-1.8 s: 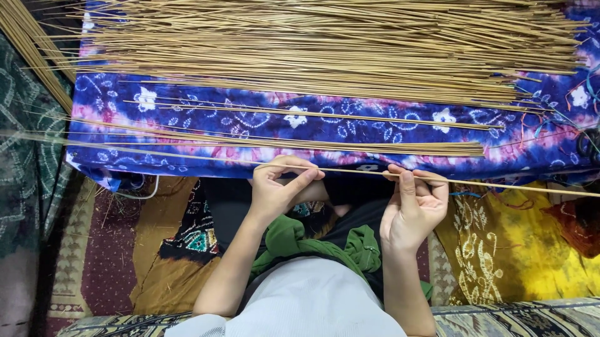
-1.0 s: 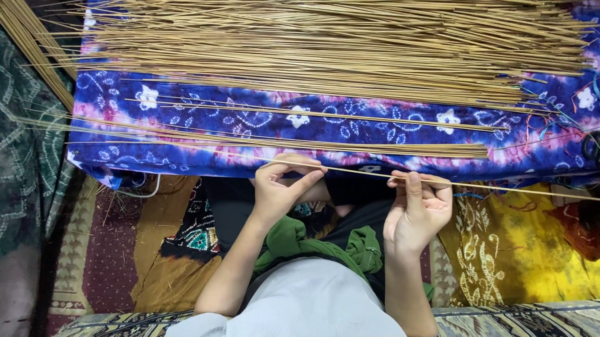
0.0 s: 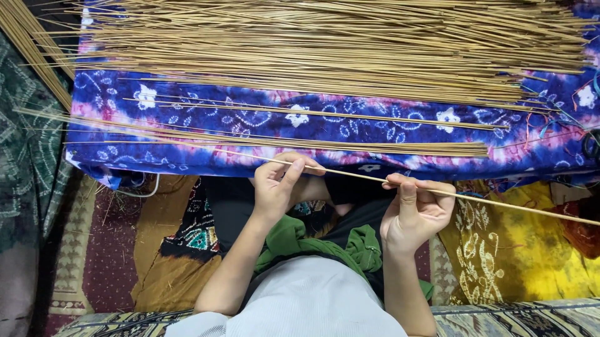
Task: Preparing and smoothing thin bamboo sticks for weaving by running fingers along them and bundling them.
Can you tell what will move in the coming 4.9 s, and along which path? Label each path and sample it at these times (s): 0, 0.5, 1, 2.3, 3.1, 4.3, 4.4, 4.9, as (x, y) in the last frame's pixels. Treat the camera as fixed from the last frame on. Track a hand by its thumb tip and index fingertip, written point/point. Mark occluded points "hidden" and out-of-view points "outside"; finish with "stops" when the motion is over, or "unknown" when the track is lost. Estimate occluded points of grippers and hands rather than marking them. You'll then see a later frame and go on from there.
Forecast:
long thin bamboo stick: (309, 168) (313, 168) (310, 165) (271, 155) (233, 160) (220, 143) stops
left hand: (303, 160)/(317, 166) (310, 170)/(314, 169) (319, 171)/(315, 165) (311, 156)/(318, 155) (312, 165)/(316, 157) (298, 154)/(292, 141) stops
right hand: (412, 181)/(422, 186) (405, 183)/(417, 186) (407, 180)/(417, 184) (393, 168)/(401, 170) (399, 171)/(403, 171) (396, 170)/(399, 168) (404, 170)/(397, 166) (411, 167)/(396, 163)

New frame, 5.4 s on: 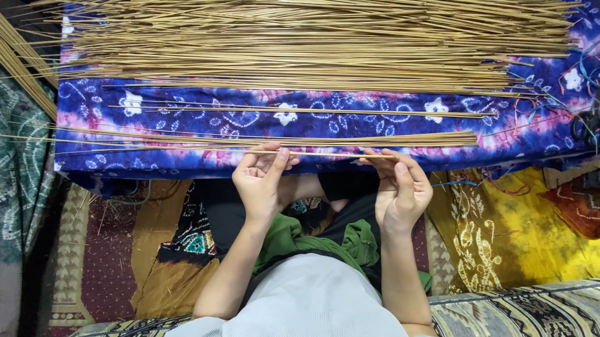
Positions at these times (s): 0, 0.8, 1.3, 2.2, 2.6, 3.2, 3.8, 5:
left hand: (285, 150)/(277, 143) (294, 156)/(286, 152) (280, 152)/(275, 147) (285, 154)/(279, 150) stops
right hand: (401, 164)/(388, 154) (396, 160)/(400, 158) (392, 162)/(389, 156) (386, 160)/(391, 157) (394, 161)/(392, 152) (394, 160)/(389, 151) (385, 159)/(382, 150) (389, 162)/(373, 151)

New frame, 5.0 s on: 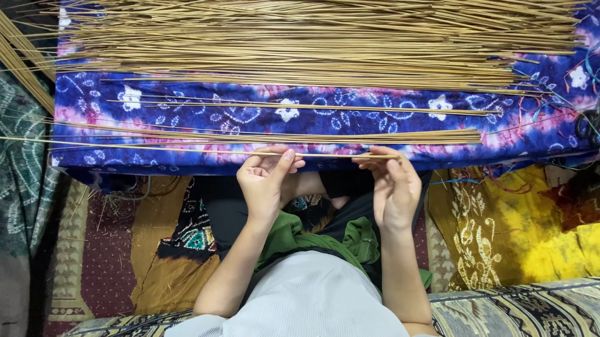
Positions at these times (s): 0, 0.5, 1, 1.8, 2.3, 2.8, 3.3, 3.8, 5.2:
long thin bamboo stick: (201, 151) (200, 154) (209, 155) (216, 159) (196, 161) (194, 166) (196, 157) (196, 166) (197, 166)
left hand: (289, 153)/(284, 148) (292, 153)/(286, 150) (301, 156)/(295, 152) (298, 161)/(294, 158) (302, 164)/(298, 159) (308, 166)/(304, 162) (306, 187)/(307, 185) (305, 161)/(304, 168) (305, 163)/(303, 172)
right hand: (391, 160)/(375, 149) (403, 160)/(388, 149) (378, 166)/(376, 157) (388, 160)/(464, 155) (369, 161)/(376, 159) (371, 162)/(377, 165) (377, 159)/(377, 160) (376, 162)/(381, 165) (379, 164)/(381, 168)

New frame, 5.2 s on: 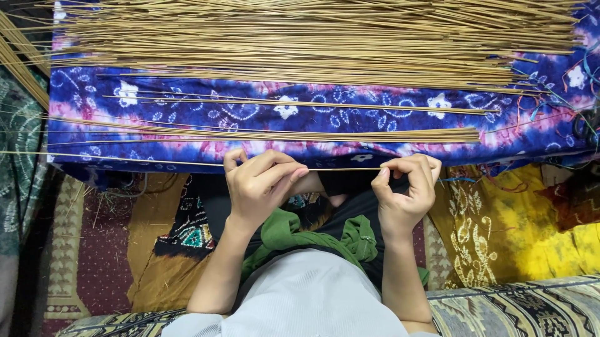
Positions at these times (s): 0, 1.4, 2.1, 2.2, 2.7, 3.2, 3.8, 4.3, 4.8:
long thin bamboo stick: (195, 164) (209, 167) (217, 166) (216, 166) (218, 168) (221, 171) (217, 166) (208, 164) (203, 166)
left hand: (305, 161)/(304, 171) (304, 161)/(303, 169) (299, 158)/(299, 166) (301, 158)/(302, 167) (303, 160)/(304, 169) (306, 164)/(307, 172) (300, 159)/(299, 167) (320, 167)/(316, 171) (332, 172)/(324, 179)
right hand: (380, 162)/(382, 166) (364, 163)/(365, 161) (375, 161)/(385, 148) (371, 164)/(381, 153) (371, 167)/(383, 165) (371, 168)/(387, 169) (397, 161)/(423, 143) (359, 171)/(359, 170) (344, 178)/(347, 175)

